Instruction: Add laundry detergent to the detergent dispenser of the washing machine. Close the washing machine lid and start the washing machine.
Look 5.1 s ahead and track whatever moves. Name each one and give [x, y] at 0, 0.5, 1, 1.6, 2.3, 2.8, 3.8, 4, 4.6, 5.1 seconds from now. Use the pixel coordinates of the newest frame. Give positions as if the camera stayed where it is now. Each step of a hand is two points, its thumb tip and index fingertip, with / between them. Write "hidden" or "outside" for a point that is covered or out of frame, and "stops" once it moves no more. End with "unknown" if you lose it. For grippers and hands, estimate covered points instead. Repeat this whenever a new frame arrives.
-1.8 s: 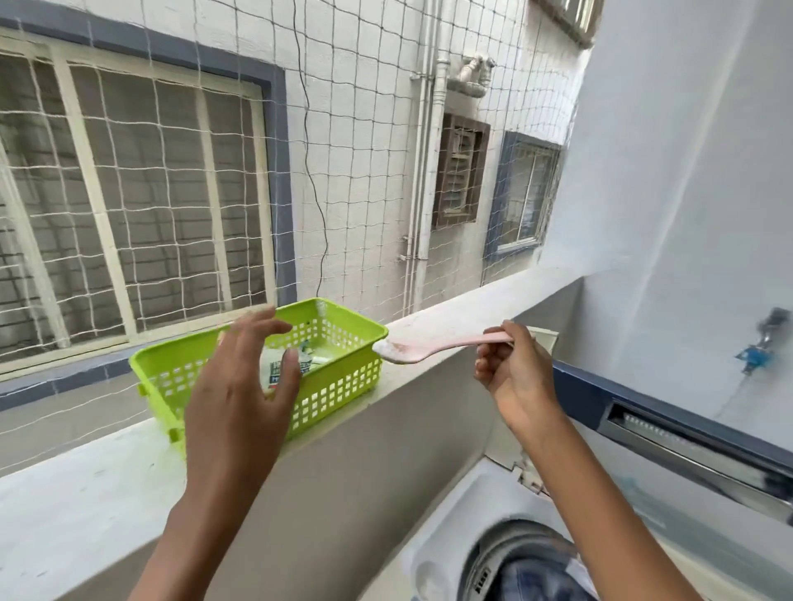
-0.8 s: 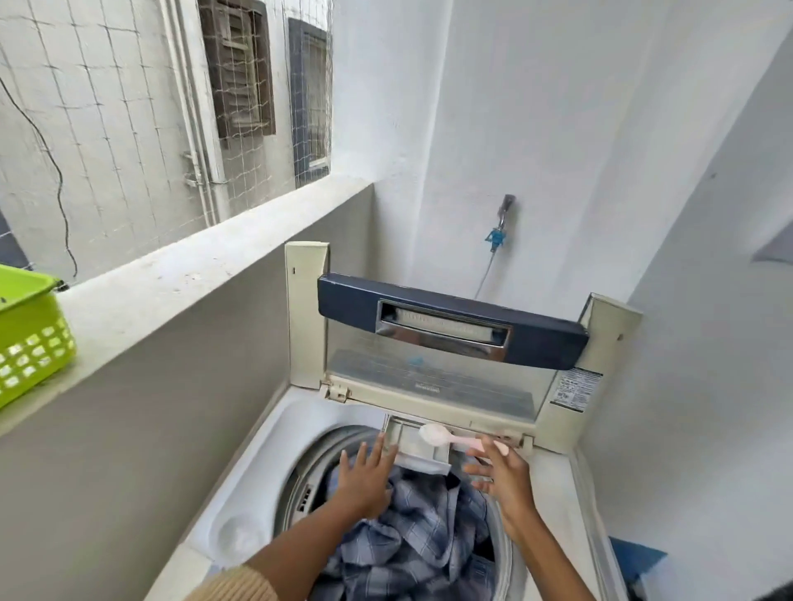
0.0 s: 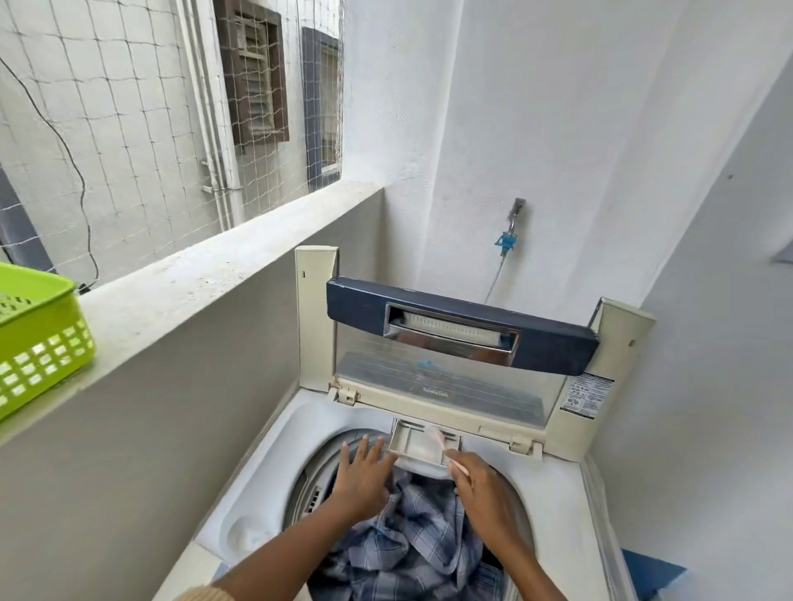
pink plastic spoon: [449, 455] [417, 369] [65, 273] outside outside hidden hidden hidden hidden hidden
white detergent dispenser drawer: [423, 447] [423, 447] hidden hidden [368, 453] [420, 445] [424, 420] [423, 417] hidden hidden
left hand: [387, 485]/[394, 449] [278, 364]/[289, 349] outside outside [320, 452]/[329, 426] [382, 474]/[384, 422] [375, 428]/[380, 417] [383, 416]/[380, 414] [399, 368]/[411, 362] [424, 283]/[410, 297]
right hand: [452, 466]/[443, 453] [463, 352]/[446, 360] [77, 165]/[49, 221] outside [381, 454]/[374, 439] [447, 513]/[462, 464] [465, 452]/[462, 442] [465, 447]/[462, 438] [428, 412]/[427, 414] [465, 287]/[480, 316]

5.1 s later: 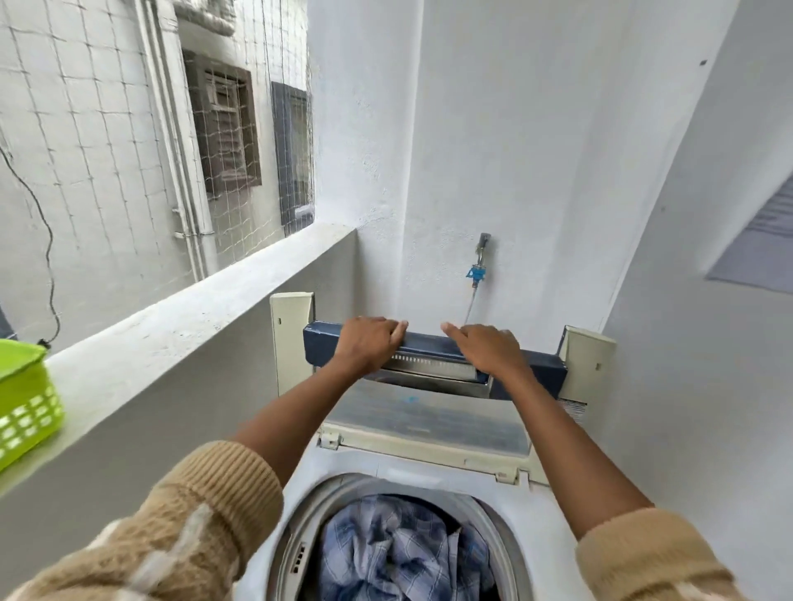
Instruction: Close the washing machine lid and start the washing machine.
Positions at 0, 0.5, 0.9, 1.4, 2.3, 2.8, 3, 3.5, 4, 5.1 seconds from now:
folding washing machine lid with blue handle: [429, 382] [423, 393] [415, 472] [410, 519] [402, 522] [393, 528] [404, 541] stops
left hand: [406, 322]/[393, 336] [409, 401]/[391, 360] [398, 540]/[392, 455] outside/[377, 564] outside/[367, 596] outside/[354, 590] outside outside outside outside
right hand: [445, 324]/[461, 350] [416, 416]/[448, 365] [405, 533]/[450, 468] outside/[434, 566] outside outside outside outside outside outside

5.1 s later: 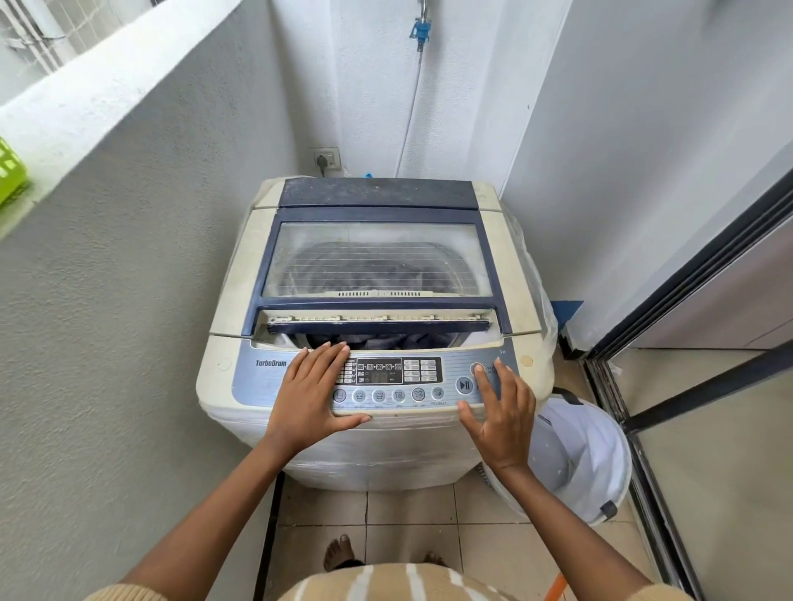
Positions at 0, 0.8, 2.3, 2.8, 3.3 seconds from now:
left hand: [372, 412]/[346, 353] [345, 397]/[319, 350] [335, 323]/[366, 342] stops
right hand: [465, 395]/[479, 368] [453, 404]/[463, 381] [411, 319]/[381, 343] stops

